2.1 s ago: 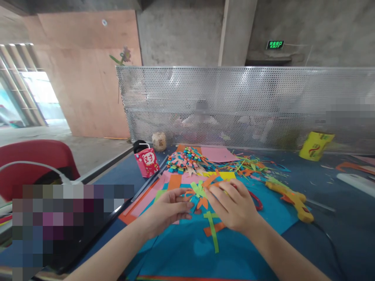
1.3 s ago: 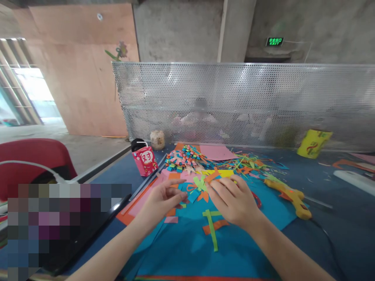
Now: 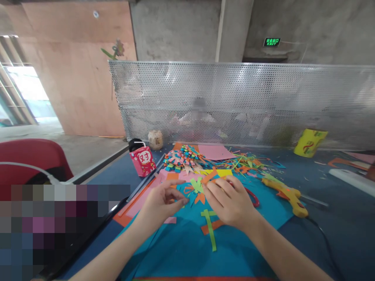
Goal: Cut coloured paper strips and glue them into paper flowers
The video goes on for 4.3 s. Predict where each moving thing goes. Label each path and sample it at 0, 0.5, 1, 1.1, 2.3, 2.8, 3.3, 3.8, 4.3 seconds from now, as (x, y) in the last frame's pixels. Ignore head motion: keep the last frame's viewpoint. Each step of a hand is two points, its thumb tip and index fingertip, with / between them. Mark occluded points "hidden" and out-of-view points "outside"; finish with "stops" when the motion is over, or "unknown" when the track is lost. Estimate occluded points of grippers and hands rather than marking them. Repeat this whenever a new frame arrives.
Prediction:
green, orange and blue paper flower: (198, 188) (199, 188) (198, 188) (198, 187) (199, 188) (196, 195) (195, 197) stops
left hand: (189, 200)/(186, 183) (187, 199)/(184, 178) (187, 201)/(185, 183) (186, 200)/(185, 182) (180, 208)/(191, 194) (193, 173)/(191, 162) (189, 179)/(187, 168) (187, 175)/(188, 166) (188, 177)/(190, 171)
right hand: (209, 193)/(205, 191) (210, 192)/(205, 188) (209, 193)/(206, 190) (209, 193)/(205, 190) (209, 191)/(204, 188) (200, 195)/(201, 198) (199, 196)/(206, 202) stops

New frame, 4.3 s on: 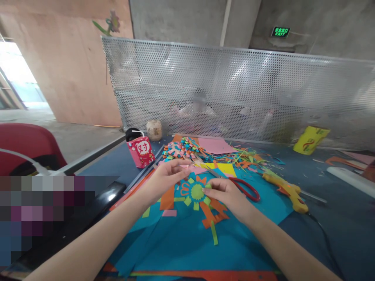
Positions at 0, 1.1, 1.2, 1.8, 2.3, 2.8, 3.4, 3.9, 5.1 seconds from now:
green, orange and blue paper flower: (197, 192) (196, 193) (197, 193) (197, 190) (196, 189) (197, 190) (207, 177) (207, 175) (215, 168)
left hand: (190, 171)/(192, 164) (190, 171)/(191, 166) (190, 171)/(191, 165) (188, 168)/(190, 165) (190, 173)/(191, 165) (190, 173)/(191, 166) (179, 180)/(181, 167) unknown
right hand: (201, 190)/(207, 197) (201, 192)/(207, 198) (201, 191)/(208, 198) (202, 187)/(211, 194) (202, 188)/(211, 195) (203, 188)/(211, 195) (212, 176)/(213, 180) (215, 176)/(212, 177) (224, 169)/(222, 172)

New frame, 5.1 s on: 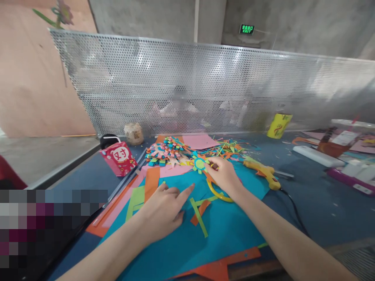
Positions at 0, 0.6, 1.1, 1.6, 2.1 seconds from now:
green, orange and blue paper flower: (200, 164) (200, 164) (195, 168) (180, 191) (180, 191)
small blue paper sheet: (179, 209) (179, 197) (149, 183) (126, 172) (124, 174)
left hand: (181, 209)/(194, 186) (165, 172)/(171, 166) unknown
right hand: (207, 164)/(206, 167) (206, 164)/(205, 166) (197, 172)/(192, 168) (190, 173)/(181, 162) (175, 172)/(167, 165)

